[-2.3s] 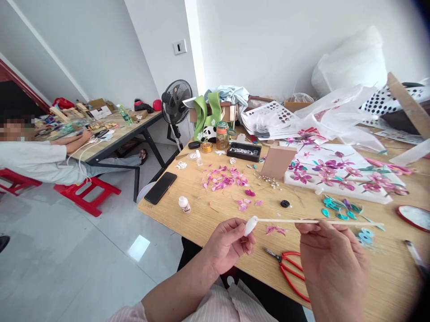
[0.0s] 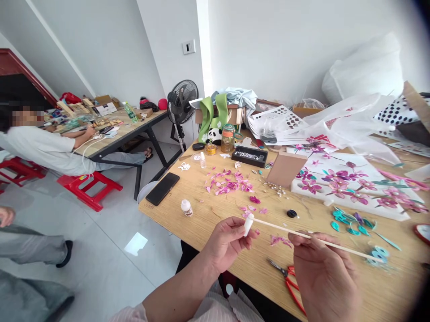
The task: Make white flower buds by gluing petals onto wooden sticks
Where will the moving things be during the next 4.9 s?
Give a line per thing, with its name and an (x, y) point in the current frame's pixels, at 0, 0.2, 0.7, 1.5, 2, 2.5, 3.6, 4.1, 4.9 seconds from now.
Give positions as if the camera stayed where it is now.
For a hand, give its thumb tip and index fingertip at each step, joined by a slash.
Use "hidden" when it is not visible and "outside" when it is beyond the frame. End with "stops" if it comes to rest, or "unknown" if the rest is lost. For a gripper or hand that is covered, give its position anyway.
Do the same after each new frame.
thin wooden stick: (317, 240) (317, 240) (322, 240) (321, 244) (318, 245) (323, 251) (328, 256) (325, 263) (321, 269)
right hand: (310, 239)/(315, 238) (308, 241)/(313, 240) (313, 239)/(322, 241) (309, 240)/(314, 239) (306, 242)/(310, 239) (308, 246)/(316, 245) (313, 251)/(320, 250) (307, 253)/(310, 252) (314, 270)/(314, 267)

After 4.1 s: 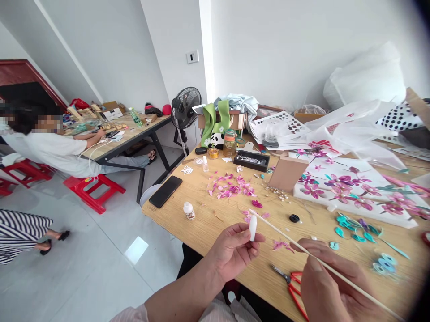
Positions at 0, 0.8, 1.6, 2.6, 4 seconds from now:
thin wooden stick: (325, 266) (321, 271) (326, 257) (316, 253) (325, 261)
right hand: (308, 256)/(311, 255) (314, 272)/(315, 270) (317, 253)/(323, 254) (307, 249)/(309, 247) (312, 258)/(319, 257)

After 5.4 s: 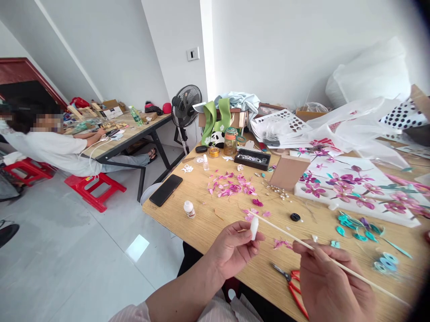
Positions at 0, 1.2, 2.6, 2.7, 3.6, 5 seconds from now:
thin wooden stick: (327, 257) (328, 257) (332, 260) (335, 261) (331, 261) (316, 251)
small white bud-shaped piece: (254, 228) (255, 229) (250, 224) (249, 224) (242, 229) (236, 232)
left hand: (255, 233)/(252, 230) (256, 235)/(253, 231) (251, 230)/(248, 226) (250, 229)/(247, 225) (243, 233)/(239, 226) (236, 239)/(238, 234)
right hand: (312, 249)/(316, 252) (313, 249)/(317, 252) (328, 260)/(332, 260) (333, 262)/(341, 263) (325, 256)/(327, 257) (309, 245)/(309, 250)

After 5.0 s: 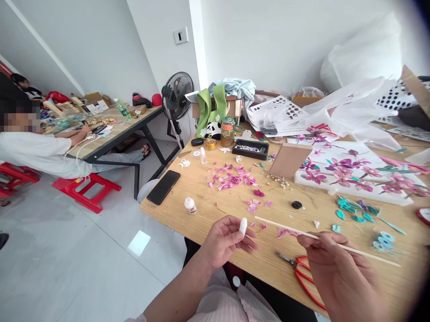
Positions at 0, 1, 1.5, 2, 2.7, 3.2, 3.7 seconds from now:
thin wooden stick: (326, 241) (327, 249) (326, 249) (326, 250) (328, 248) (330, 253) hidden
left hand: (243, 234)/(244, 228) (249, 233)/(246, 224) (250, 231)/(245, 223) (253, 230)/(246, 224) stops
right hand: (319, 235)/(317, 239) (312, 240)/(311, 241) (308, 240)/(307, 241) (308, 241)/(307, 243) (314, 241)/(316, 243) (317, 246)/(316, 248) unknown

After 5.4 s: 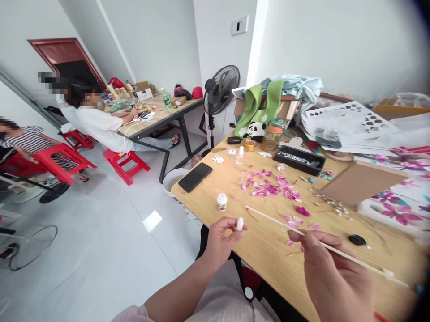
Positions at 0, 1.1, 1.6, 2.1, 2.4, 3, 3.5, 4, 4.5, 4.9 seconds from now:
thin wooden stick: (324, 245) (291, 225) (297, 226) (304, 227) (308, 228) (314, 229) (315, 231) (315, 239) (316, 250) (308, 260)
small white bud-shaped piece: (240, 224) (210, 205) stops
small white glue bottle: (222, 202) (222, 202) (222, 202) (222, 202) (221, 203) (248, 219) (248, 220) (246, 219) stops
left hand: (246, 231)/(245, 227) (212, 208)/(211, 204) (210, 209)/(206, 199) (227, 215)/(215, 197) (225, 209)/(215, 193) (252, 226)/(243, 204) (251, 227)/(244, 206) (250, 226)/(242, 206) (246, 225)/(238, 206) (244, 223)/(237, 206)
right hand: (306, 233)/(303, 236) (278, 217)/(279, 222) unknown

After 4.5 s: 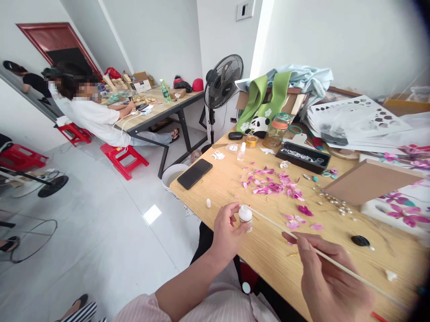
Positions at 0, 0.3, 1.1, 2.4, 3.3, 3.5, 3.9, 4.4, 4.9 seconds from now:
thin wooden stick: (322, 255) (314, 266) (323, 256) (316, 255) (318, 269) (317, 276) (314, 276) (316, 275) (322, 270)
left hand: (247, 225)/(239, 205) (245, 222)/(238, 205) (243, 224)/(244, 211) (245, 227)/(243, 212) (252, 229)/(245, 219) (252, 227)/(244, 219) (250, 226)/(242, 218) (250, 226)/(248, 217) (252, 227)/(248, 218)
right hand: (300, 240)/(299, 241) (284, 249)/(287, 245) (298, 240)/(297, 242) (305, 246)/(300, 247) (302, 258)/(302, 259) (300, 264)/(302, 268) (296, 267)/(301, 269) (297, 264)/(301, 266) (293, 254)/(294, 253)

